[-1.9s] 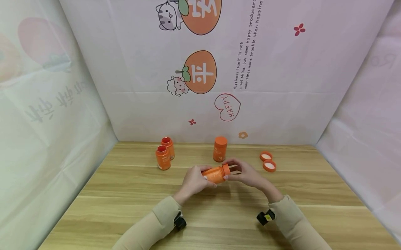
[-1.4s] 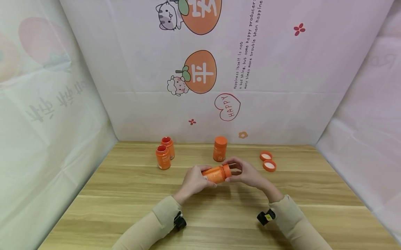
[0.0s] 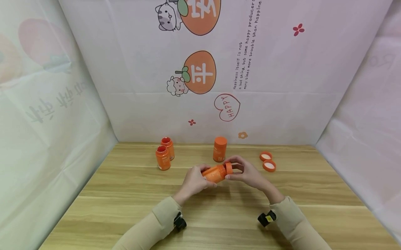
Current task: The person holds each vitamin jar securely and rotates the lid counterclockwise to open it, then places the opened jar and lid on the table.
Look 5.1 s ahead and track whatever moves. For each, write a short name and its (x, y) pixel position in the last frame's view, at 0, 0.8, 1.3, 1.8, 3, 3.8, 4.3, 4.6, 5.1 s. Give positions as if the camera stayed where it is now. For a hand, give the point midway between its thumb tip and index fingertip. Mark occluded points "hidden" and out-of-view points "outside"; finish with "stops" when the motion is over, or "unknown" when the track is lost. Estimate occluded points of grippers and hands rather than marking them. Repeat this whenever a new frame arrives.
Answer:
orange vitamin jar with foil seal: (214, 174) (213, 171) (210, 171) (205, 170) (194, 170) (185, 169) (181, 169) (179, 169) (175, 169)
orange lid with white liner: (229, 169) (230, 168) (231, 170) (234, 171) (236, 174) (244, 175) (251, 173) (255, 174) (260, 175)
left hand: (219, 177) (218, 174) (215, 174) (211, 173) (200, 172) (191, 170) (187, 169) (184, 169) (181, 169)
right hand: (229, 169) (232, 168) (232, 169) (235, 169) (238, 172) (245, 175) (252, 173) (256, 174) (261, 173)

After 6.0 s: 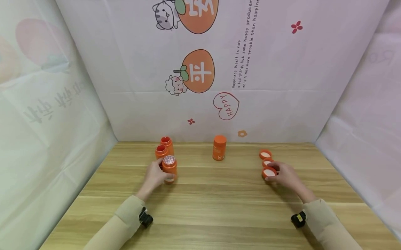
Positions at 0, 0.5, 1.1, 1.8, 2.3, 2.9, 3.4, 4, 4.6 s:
orange vitamin jar with foil seal: (170, 168) (167, 168) (164, 168) (162, 168) (161, 168) stops
left hand: (175, 169) (172, 169) (169, 169) (167, 168) (165, 167) (164, 166) (163, 166) (162, 169) (159, 177)
right hand: (270, 172) (273, 173) (275, 174) (276, 175) (278, 175) (279, 175) (280, 175) (283, 177) (283, 179)

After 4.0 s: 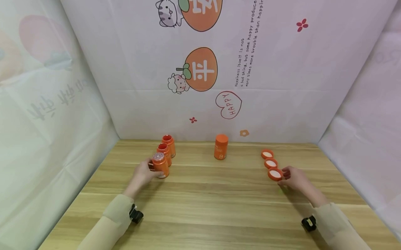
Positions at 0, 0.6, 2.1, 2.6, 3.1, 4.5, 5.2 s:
left hand: (163, 167) (160, 176) (182, 176) (191, 173) (199, 167) (214, 154) (215, 152)
right hand: (285, 177) (286, 180) (262, 180) (254, 176) (249, 174) (244, 166) (243, 165)

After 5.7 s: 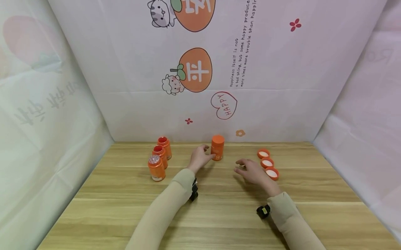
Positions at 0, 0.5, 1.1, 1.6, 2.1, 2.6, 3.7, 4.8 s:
capped orange vitamin jar: (217, 148) (217, 148) (217, 148) (217, 149) (215, 151) (213, 153) (211, 161) (213, 170)
left hand: (216, 151) (219, 151) (222, 150) (222, 151) (219, 154) (217, 156) (214, 164) (216, 174)
right hand: (239, 166) (239, 166) (239, 166) (239, 166) (237, 166) (236, 166) (232, 163) (226, 161)

